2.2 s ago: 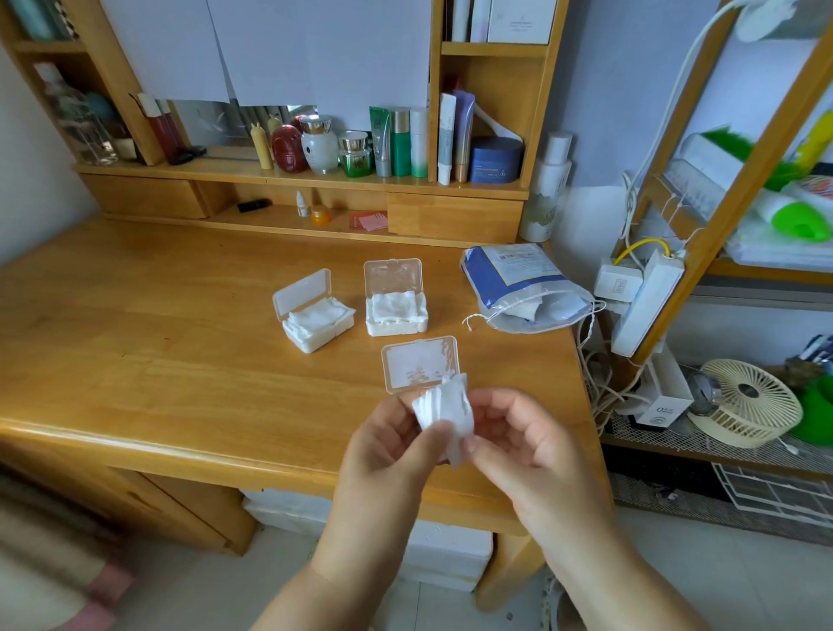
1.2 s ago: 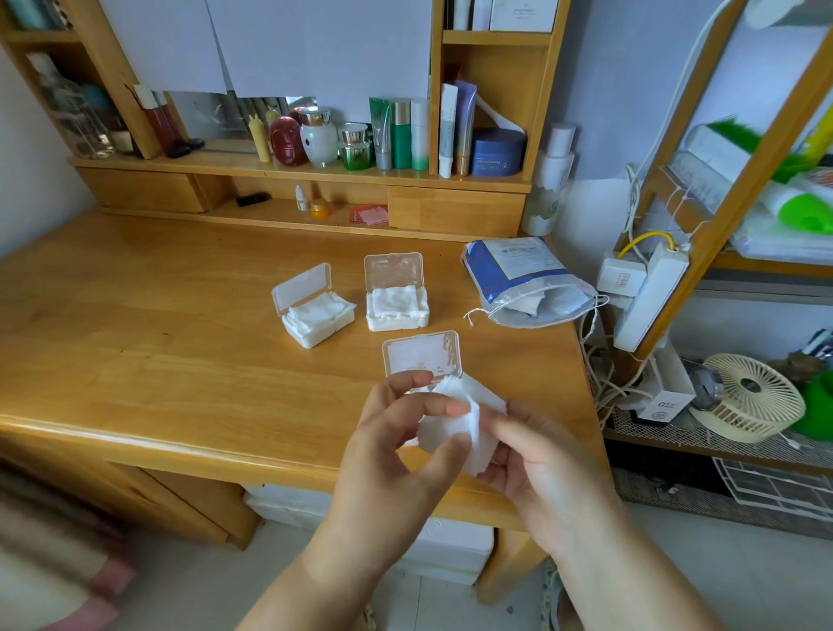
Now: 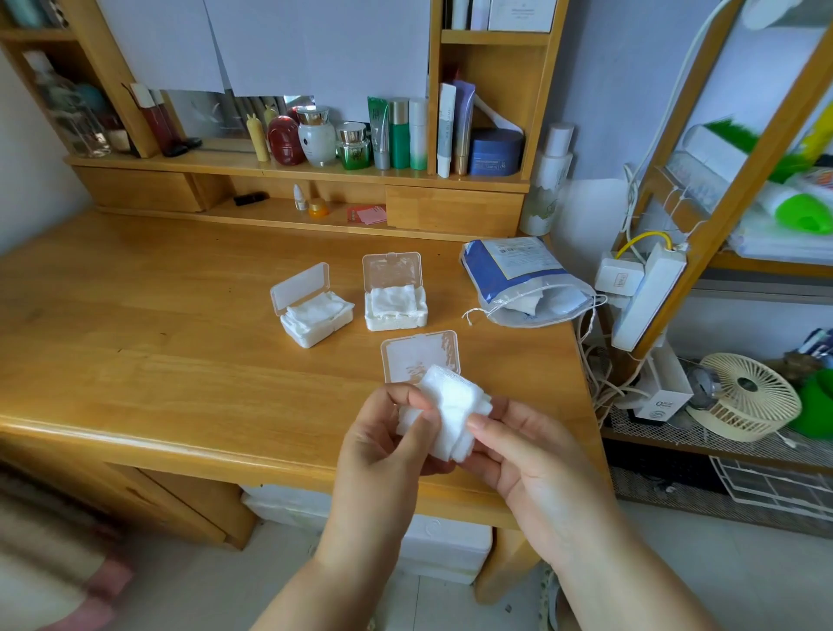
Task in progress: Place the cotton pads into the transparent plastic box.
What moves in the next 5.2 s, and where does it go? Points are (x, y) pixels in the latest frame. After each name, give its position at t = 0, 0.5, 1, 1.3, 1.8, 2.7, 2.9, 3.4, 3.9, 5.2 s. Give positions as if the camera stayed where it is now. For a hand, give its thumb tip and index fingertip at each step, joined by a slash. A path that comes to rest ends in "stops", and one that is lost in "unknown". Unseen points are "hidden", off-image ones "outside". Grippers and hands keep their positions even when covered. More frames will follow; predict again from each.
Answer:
stack of white cotton pads: (446, 412) (444, 407) (449, 411) (464, 438) (453, 431) (451, 465) (447, 442) (437, 394) (448, 402) (445, 411)
left hand: (430, 409)/(441, 413) (396, 396)/(413, 392) (416, 416)/(423, 410) (472, 425)/(456, 432) (451, 419)/(426, 423) (454, 448)/(440, 391) (436, 432)/(401, 401) (433, 388)/(441, 380) (442, 395)/(446, 382) (432, 428)/(431, 424)
right hand: (460, 421)/(449, 402) (487, 416)/(466, 397) (510, 408)/(491, 394) (474, 433)/(457, 417) (482, 409)/(452, 411) (444, 445)/(442, 438) (453, 434)/(450, 439) (458, 424)/(457, 370) (454, 430)/(454, 372) (446, 449)/(456, 420)

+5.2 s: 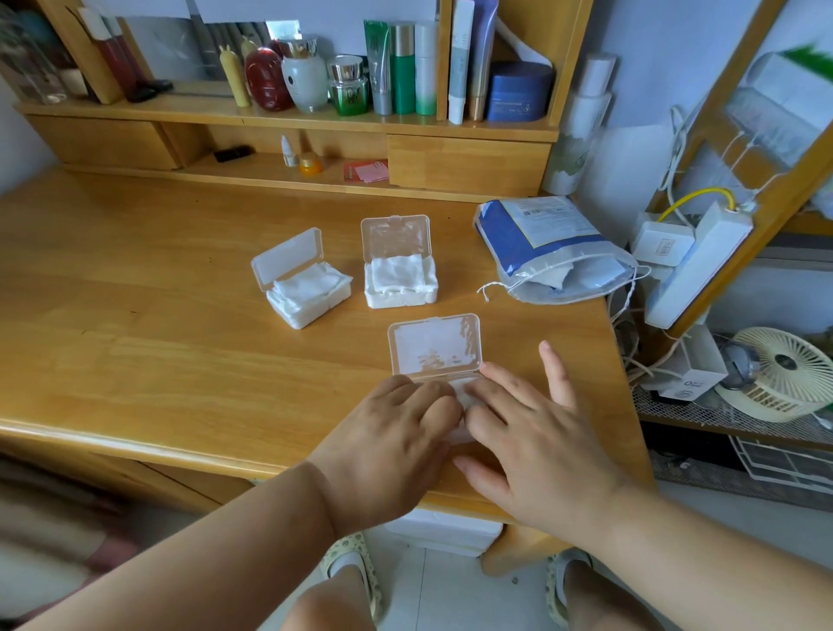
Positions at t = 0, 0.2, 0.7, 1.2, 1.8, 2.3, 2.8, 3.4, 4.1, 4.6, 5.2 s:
clear plastic box with hinged lid: (439, 381) (438, 380) (440, 378) (444, 375) (444, 375) (443, 372) (442, 374) (441, 374) (444, 372) (444, 371) (435, 365)
stack of white cotton pads: (461, 407) (460, 409) (458, 408) (443, 394) (447, 403) (450, 400) (448, 398) (459, 400) (463, 397) (465, 397) (461, 388)
left hand: (446, 428)/(444, 422) (439, 439)/(451, 425) (431, 453)/(442, 423) (425, 457)/(433, 430) (431, 425)/(416, 432) (430, 438)/(430, 417) (433, 436)/(424, 434) (436, 436)/(458, 402) (445, 442)/(469, 400) (445, 444)/(473, 409) (433, 438)/(450, 426)
right hand: (462, 451)/(473, 416) (461, 447)/(477, 427) (476, 462)/(484, 432) (443, 468)/(438, 406) (451, 469)/(457, 410) (442, 465)/(457, 406) (440, 452)/(448, 402) (475, 419)/(453, 392) (491, 404)/(466, 407) (480, 391)/(493, 401) (481, 383)/(478, 392)

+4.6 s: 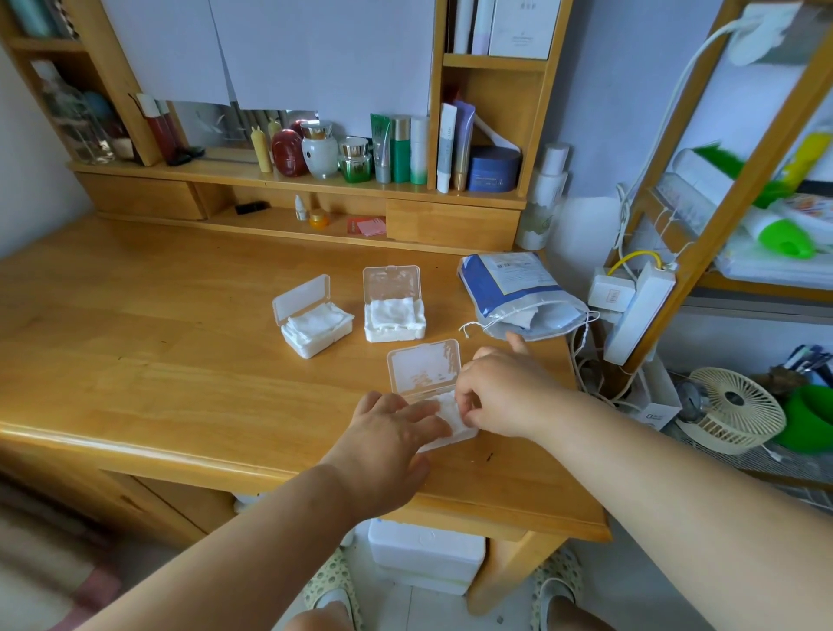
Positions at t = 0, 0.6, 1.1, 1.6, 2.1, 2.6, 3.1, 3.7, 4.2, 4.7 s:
clear plastic box with hinged lid: (429, 394) (422, 389) (403, 373) stops
blue and white drawstring bag: (521, 295) (521, 295) (521, 295) (537, 298) (515, 303) (513, 311) (502, 325) (489, 323) (510, 322) (511, 326)
stack of white cotton pads: hidden hidden hidden hidden hidden hidden hidden hidden (471, 356) (462, 411)
left hand: (429, 454)/(453, 425) (420, 449)/(433, 439) (489, 390)/(495, 373) (494, 287)/(521, 269) (493, 325)/(508, 319) (515, 337)/(513, 338) (473, 336)/(482, 338) (503, 337)/(509, 340) (457, 361)/(472, 352) (436, 397)/(431, 384)
right hand: (459, 411)/(469, 418) (459, 404)/(456, 411) (570, 356)/(558, 342) (558, 317)/(564, 306) (556, 326)/(553, 294) (548, 337)/(542, 296) (533, 364)/(519, 324) (522, 349)/(513, 342) (550, 349)/(544, 337) (464, 399)/(448, 405)

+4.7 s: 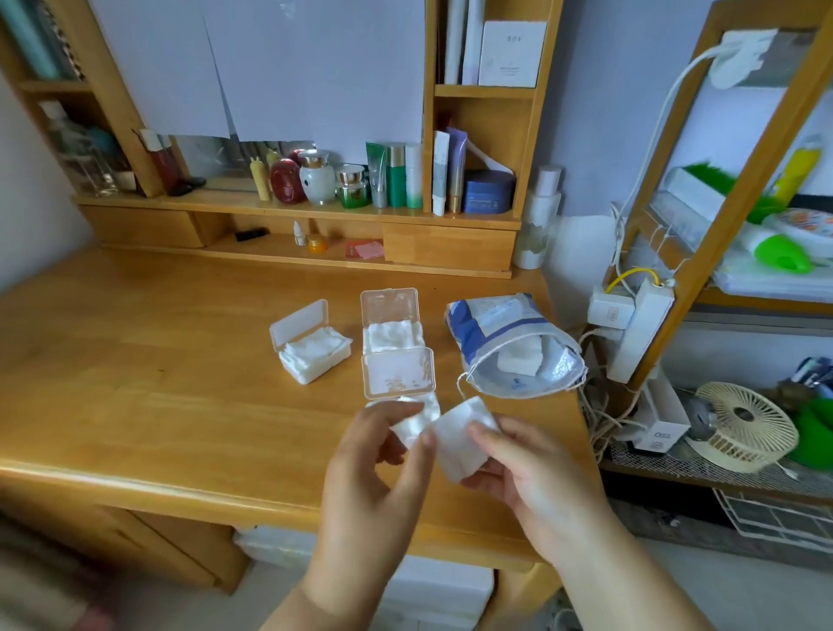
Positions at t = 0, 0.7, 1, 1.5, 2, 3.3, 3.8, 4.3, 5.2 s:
clear plastic box with hinged lid: (400, 396) (400, 396) (400, 396) (400, 396) (400, 396) (400, 396) (407, 413) (404, 414) (400, 414)
stack of white cotton pads: (462, 437) (447, 461) (441, 461) (450, 481) (390, 448) (393, 432) (390, 429) (389, 435) (390, 437)
left hand: (434, 424)/(429, 411) (446, 442)/(446, 461) (427, 447)/(439, 468) (444, 466)/(448, 480) (374, 451)/(371, 440) (387, 429)/(393, 422) (382, 452)/(379, 453) (389, 457)/(380, 441) (391, 455)/(376, 457)
right hand: (464, 425)/(447, 431) (462, 422)/(416, 430) (437, 444)/(439, 410) (440, 437)/(443, 412) (442, 433)/(437, 432) (403, 432)/(395, 410) (406, 435)/(393, 415) (402, 440)/(389, 425) (405, 462)/(399, 439)

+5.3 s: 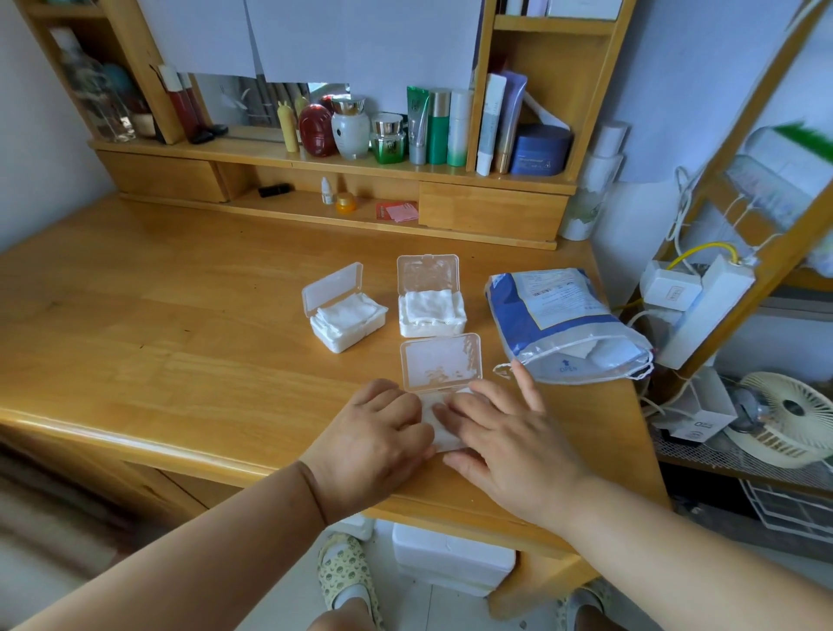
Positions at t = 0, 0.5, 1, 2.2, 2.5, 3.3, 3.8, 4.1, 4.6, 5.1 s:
blue and white drawstring bag: (565, 325) (565, 325) (565, 325) (559, 319) (556, 312) (559, 322) (539, 327) (546, 324) (558, 329) (554, 322)
stack of white cotton pads: (437, 418) (441, 416) (433, 419) (421, 401) stops
left hand: (432, 435)/(416, 441) (423, 441)/(416, 442) (444, 433)/(454, 405) (547, 387)/(552, 375) (577, 325)/(573, 315) (553, 309)/(549, 331) (549, 319)/(544, 337) (541, 316)/(528, 322) (520, 364)/(537, 361) (504, 365)/(521, 353)
right hand: (446, 454)/(442, 419) (465, 427)/(450, 399) (454, 433)/(446, 432) (620, 322)/(607, 300) (625, 331)/(598, 307) (612, 329)/(595, 305) (620, 361)/(612, 365) (557, 372)/(552, 348) (543, 382)/(544, 359) (521, 348)/(559, 330)

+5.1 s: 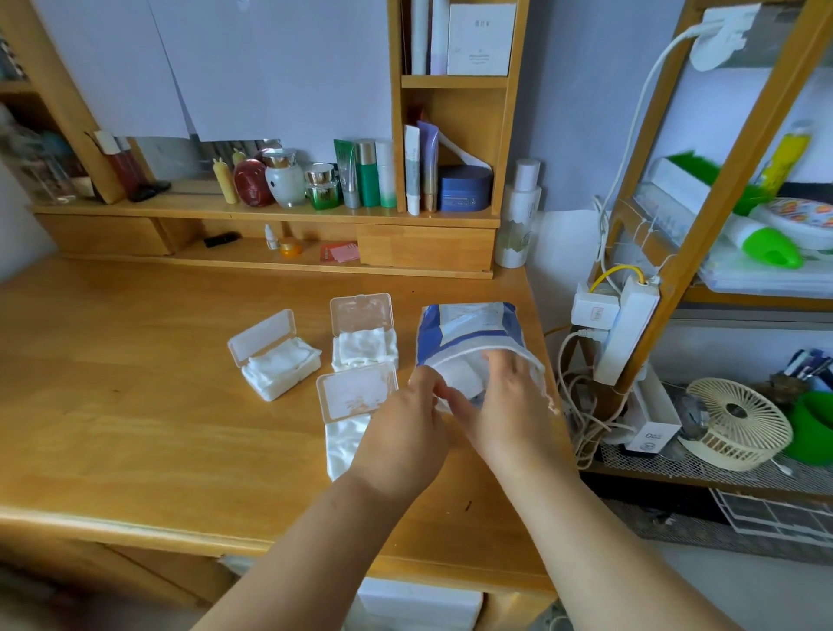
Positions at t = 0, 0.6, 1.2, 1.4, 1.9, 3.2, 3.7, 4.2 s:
stack of white cotton pads: hidden (465, 387) (536, 412) (527, 399) (541, 432) (490, 508) (496, 537) (505, 551)
thin white cotton pad: hidden hidden hidden hidden (438, 406) (445, 387) (510, 527) (513, 561)
left hand: (424, 402)/(441, 388) (426, 392)/(431, 341) (463, 380)/(468, 353) (463, 385)/(464, 353) (408, 362)/(423, 368) (397, 401)/(388, 384) (428, 505)/(448, 479) outside/(533, 575)
right hand: (445, 382)/(481, 361) (466, 384)/(464, 393) (527, 411)/(520, 388) (517, 396)/(514, 377) (529, 431)/(518, 405) (480, 511)/(473, 502) (483, 531)/(454, 513) (476, 546)/(449, 521)

